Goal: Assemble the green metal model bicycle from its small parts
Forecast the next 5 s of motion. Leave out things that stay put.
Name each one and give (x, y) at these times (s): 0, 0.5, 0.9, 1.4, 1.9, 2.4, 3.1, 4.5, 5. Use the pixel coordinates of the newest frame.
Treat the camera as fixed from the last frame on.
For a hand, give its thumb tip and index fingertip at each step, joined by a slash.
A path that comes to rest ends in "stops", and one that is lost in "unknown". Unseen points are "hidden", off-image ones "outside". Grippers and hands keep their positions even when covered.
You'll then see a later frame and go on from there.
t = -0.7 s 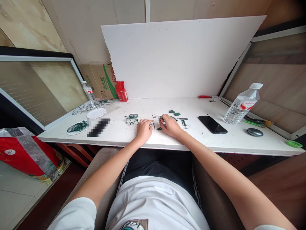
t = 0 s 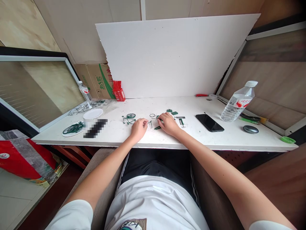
thin green metal rod part: (149, 122) (148, 119) (147, 119) (146, 118) (147, 114) (146, 114) (147, 115) stops
left hand: (146, 124)/(149, 123) (145, 122)/(145, 119) (144, 121)/(147, 118) (145, 120)/(147, 120) (148, 118)/(148, 118) (149, 118)/(147, 118) (150, 119)/(148, 119) stops
right hand: (158, 119)/(158, 121) (155, 125)/(153, 123) (153, 129)/(151, 127) (151, 131)/(151, 131) (151, 129)/(151, 131) (153, 128)/(152, 129) (152, 129)/(153, 132) (154, 122)/(153, 123) (153, 122)/(153, 124)

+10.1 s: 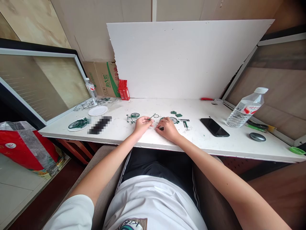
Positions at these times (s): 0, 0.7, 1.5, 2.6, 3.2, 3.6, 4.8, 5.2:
right hand: (157, 128)/(157, 130) (161, 129)/(157, 128) (159, 129)/(157, 132) (160, 122)/(159, 122) stops

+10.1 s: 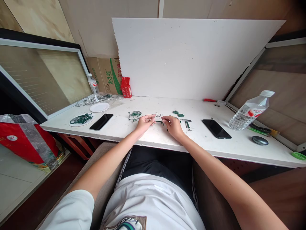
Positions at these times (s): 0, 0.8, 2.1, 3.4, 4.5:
thin green metal rod part: (153, 119) (154, 122) (158, 127) (156, 124) (156, 124)
left hand: (156, 118)/(156, 116) (161, 123)/(159, 119) (162, 125)/(160, 121) (159, 121)/(157, 118) (159, 121)/(158, 118)

